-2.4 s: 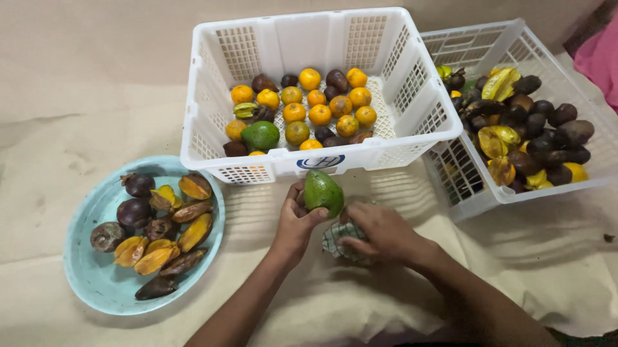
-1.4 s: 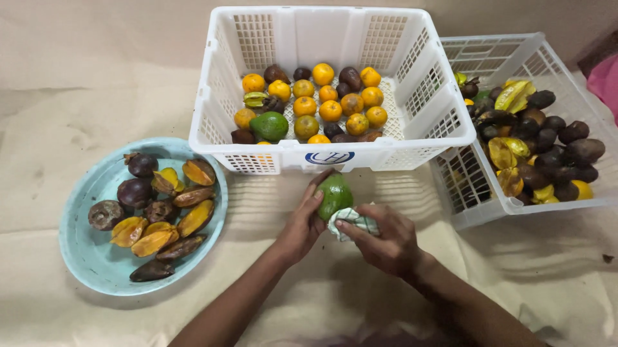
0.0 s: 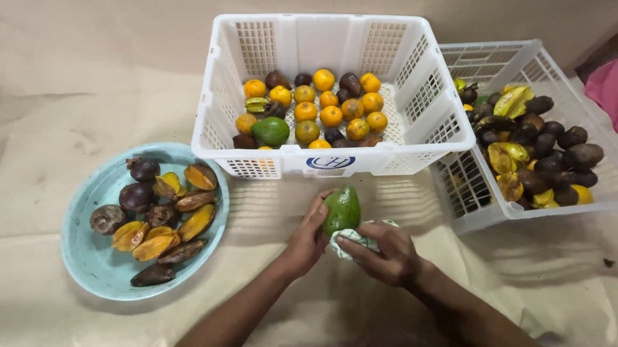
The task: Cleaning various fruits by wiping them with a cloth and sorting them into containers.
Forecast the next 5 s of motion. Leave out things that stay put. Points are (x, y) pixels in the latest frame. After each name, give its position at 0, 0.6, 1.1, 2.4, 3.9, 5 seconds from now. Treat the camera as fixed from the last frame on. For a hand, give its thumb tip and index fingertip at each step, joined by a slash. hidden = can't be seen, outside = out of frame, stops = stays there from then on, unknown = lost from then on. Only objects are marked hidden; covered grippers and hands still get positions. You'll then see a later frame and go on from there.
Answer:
green avocado: (341, 211) (346, 236) (341, 213) (345, 229) (343, 233) (336, 218)
green and white checked cloth: (353, 241) (374, 225) (354, 239) (363, 233) (377, 219) (368, 230)
left hand: (326, 204)/(338, 194) (332, 219)/(351, 207) (329, 209)/(347, 202) (336, 213)/(353, 208) (330, 211)/(350, 212) (322, 203)/(339, 198)
right hand: (351, 248)/(341, 240) (368, 208)/(365, 203) (354, 248)/(340, 239) (360, 241)/(355, 226) (376, 211)/(370, 198) (363, 237)/(362, 226)

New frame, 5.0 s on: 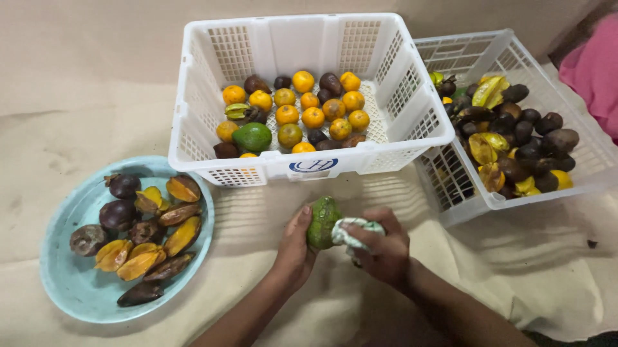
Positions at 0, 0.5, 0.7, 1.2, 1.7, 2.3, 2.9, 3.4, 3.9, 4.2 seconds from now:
green avocado: (323, 222) (335, 235) (336, 223) (330, 233) (323, 213) (335, 222) (337, 232) (355, 255) (350, 242) (317, 201)
green and white checked cloth: (354, 232) (358, 217) (368, 212) (351, 229) (332, 245) (357, 221) (360, 227) (365, 210) (369, 214) (369, 221)
left hand: (307, 207)/(325, 201) (328, 221)/(338, 211) (321, 215)/(334, 203) (322, 216)/(337, 216) (305, 202)/(333, 203) (316, 208)/(342, 205) (325, 213)/(342, 202) (345, 249)/(354, 225) (359, 260)/(357, 220) (303, 201)/(308, 186)
right hand: (350, 240)/(348, 228) (355, 215)/(349, 203) (365, 203)/(362, 194) (350, 233)/(344, 220) (331, 251)/(321, 244) (354, 214)/(349, 204) (354, 222)/(346, 213) (360, 204)/(355, 196) (363, 209)/(357, 201) (360, 198)/(357, 200)

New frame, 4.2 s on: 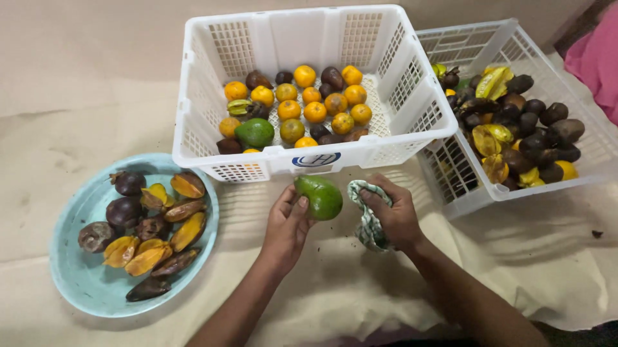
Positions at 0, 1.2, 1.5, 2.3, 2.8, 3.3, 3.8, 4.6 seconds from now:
green avocado: (320, 197) (341, 234) (327, 214) (330, 218) (331, 212) (326, 215) (329, 213) (334, 216)
green and white checked cloth: (371, 216) (361, 212) (339, 236) (348, 224) (344, 232) (341, 239) (348, 237) (346, 237)
left hand: (306, 197)/(311, 182) (331, 215)/(341, 214) (312, 197)/(329, 196) (320, 210)/(332, 204) (316, 206)/(331, 196) (320, 210)/(329, 199) (314, 205)/(336, 201) (327, 213)/(336, 204)
right hand: (362, 193)/(359, 195) (353, 204)/(348, 196) (339, 250)/(328, 235) (343, 229)/(340, 216) (341, 239)/(332, 228) (337, 251)/(324, 236) (340, 247)/(335, 232) (341, 241)/(333, 233)

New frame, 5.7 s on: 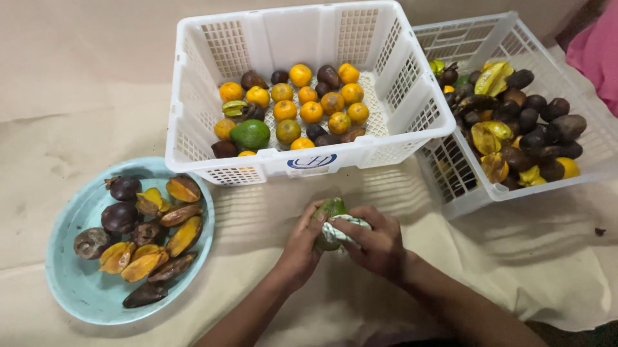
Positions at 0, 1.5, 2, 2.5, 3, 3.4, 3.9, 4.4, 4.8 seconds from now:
green avocado: (329, 222) (332, 204) (339, 206) (338, 203) (347, 221) (386, 101) (368, 129) (377, 135) (379, 132)
green and white checked cloth: (346, 228) (350, 246) (350, 246) (350, 246) (350, 246) (365, 241) stops
left hand: (322, 213)/(330, 202) (336, 223)/(318, 183) (336, 225)/(335, 197) (336, 224)/(326, 182) (334, 231)/(342, 215) (356, 244)/(355, 215) (350, 240)/(349, 218) (347, 234)/(340, 215) (344, 234)/(343, 217)
right hand: (340, 238)/(332, 224) (337, 226)/(352, 195) (345, 215)/(337, 177) (337, 228)/(348, 173) (340, 243)/(332, 196) (381, 129)/(381, 84) (359, 146)/(359, 111) (355, 133)/(372, 115) (339, 196)/(335, 177)

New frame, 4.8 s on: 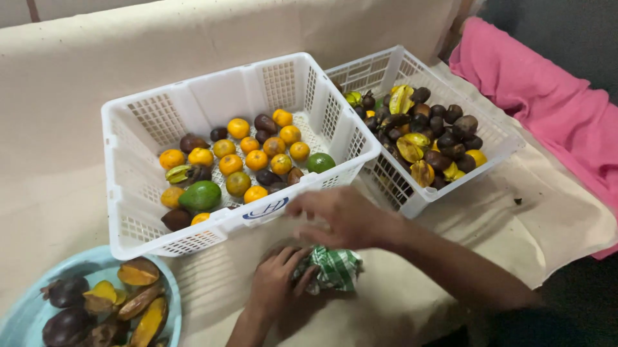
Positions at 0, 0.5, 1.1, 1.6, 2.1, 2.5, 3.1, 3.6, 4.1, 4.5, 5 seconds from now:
green and white checked cloth: (332, 268) (311, 271) (334, 266) (334, 265) (333, 268) (315, 278) (315, 278) (315, 278) (314, 271) (317, 268) (321, 246)
yellow-green starfruit: (353, 98) (353, 98) (353, 98) (348, 100) (379, 65) (297, 212) (289, 238) (276, 234) (266, 231) (267, 230) (298, 242)
left hand: (315, 266)/(310, 250) (308, 266)/(305, 246) (316, 264)/(311, 252) (315, 264)/(309, 248) (316, 262)/(307, 240) (295, 249)/(270, 217) (294, 253)/(279, 228) (266, 238)/(267, 222) (262, 237)/(260, 222) (260, 236)/(260, 225) (306, 253)/(290, 231)
right hand: (298, 233)/(291, 216) (315, 284)/(291, 242) (376, 92)/(370, 91) (351, 103)/(355, 96) (394, 71)/(388, 55) (319, 222)/(311, 202) (308, 244)/(302, 233) (301, 267)/(304, 245) (302, 291)/(286, 278) (303, 276)/(294, 272) (324, 250)/(310, 242)

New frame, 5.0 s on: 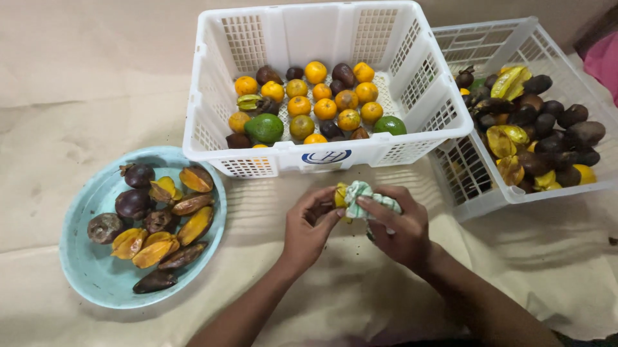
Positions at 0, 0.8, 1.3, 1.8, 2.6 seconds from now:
green and white checked cloth: (369, 204) (354, 220) (357, 217) (358, 213) (360, 211)
yellow-green starfruit: (342, 198) (325, 193) (329, 195) (329, 198) (337, 200)
left hand: (346, 209)/(337, 185) (319, 201)/(311, 180) (324, 206)/(316, 185) (324, 206)/(317, 185) (337, 212)/(332, 190)
right hand: (367, 212)/(357, 199) (353, 229)/(341, 214) (354, 227)/(348, 214) (354, 222)/(348, 214) (359, 222)/(350, 210)

